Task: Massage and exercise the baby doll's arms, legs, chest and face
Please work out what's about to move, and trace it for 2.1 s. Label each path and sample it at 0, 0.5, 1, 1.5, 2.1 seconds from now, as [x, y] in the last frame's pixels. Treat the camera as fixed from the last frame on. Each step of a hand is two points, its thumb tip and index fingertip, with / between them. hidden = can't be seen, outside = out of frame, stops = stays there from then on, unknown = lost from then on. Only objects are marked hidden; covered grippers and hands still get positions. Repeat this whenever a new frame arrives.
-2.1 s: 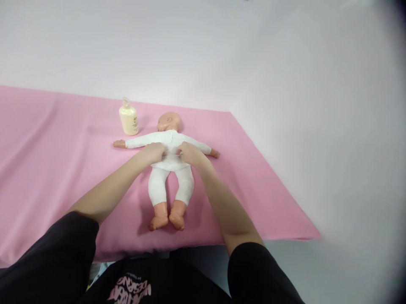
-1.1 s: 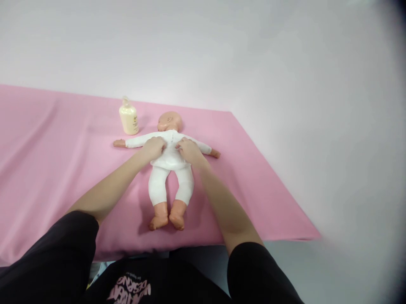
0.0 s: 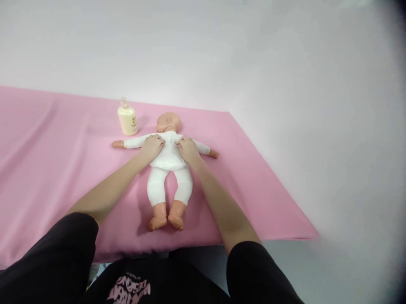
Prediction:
left hand: [162, 144]/[163, 146] [160, 142]/[162, 145] [160, 143]/[162, 145] [160, 142]/[162, 138] [160, 142]/[162, 138]

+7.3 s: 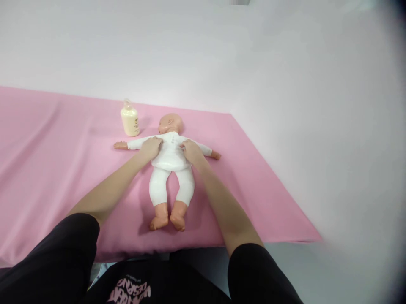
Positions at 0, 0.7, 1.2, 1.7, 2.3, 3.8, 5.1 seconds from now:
left hand: [158, 145]/[160, 146] [156, 144]/[161, 138] [158, 142]/[162, 140] [163, 141]/[162, 141] [163, 143]/[164, 140] [165, 145]/[169, 138] [150, 140]/[146, 141]

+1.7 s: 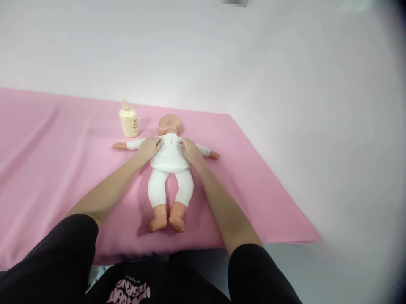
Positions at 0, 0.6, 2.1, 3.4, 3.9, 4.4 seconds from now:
left hand: [162, 142]/[161, 141] [162, 144]/[163, 140] [164, 146]/[168, 139] [149, 141]/[145, 142] [159, 143]/[154, 149] [156, 143]/[152, 152]
right hand: [182, 145]/[176, 144] [178, 147]/[169, 139] [184, 149]/[174, 139] [193, 145]/[192, 146] [187, 144]/[184, 144] [184, 144]/[185, 153]

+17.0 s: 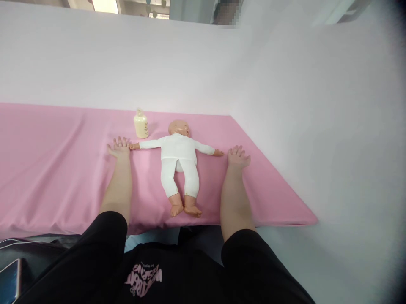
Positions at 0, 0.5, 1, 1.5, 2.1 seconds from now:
left hand: [106, 144]/[113, 137] [108, 147]/[113, 139] [113, 141]/[118, 135] [153, 113]/[150, 107] [197, 136]/[194, 128]
right hand: [249, 156]/[246, 148] [249, 157]/[247, 151] [248, 156]/[245, 149] [244, 147]/[239, 141] [201, 142]/[199, 137]

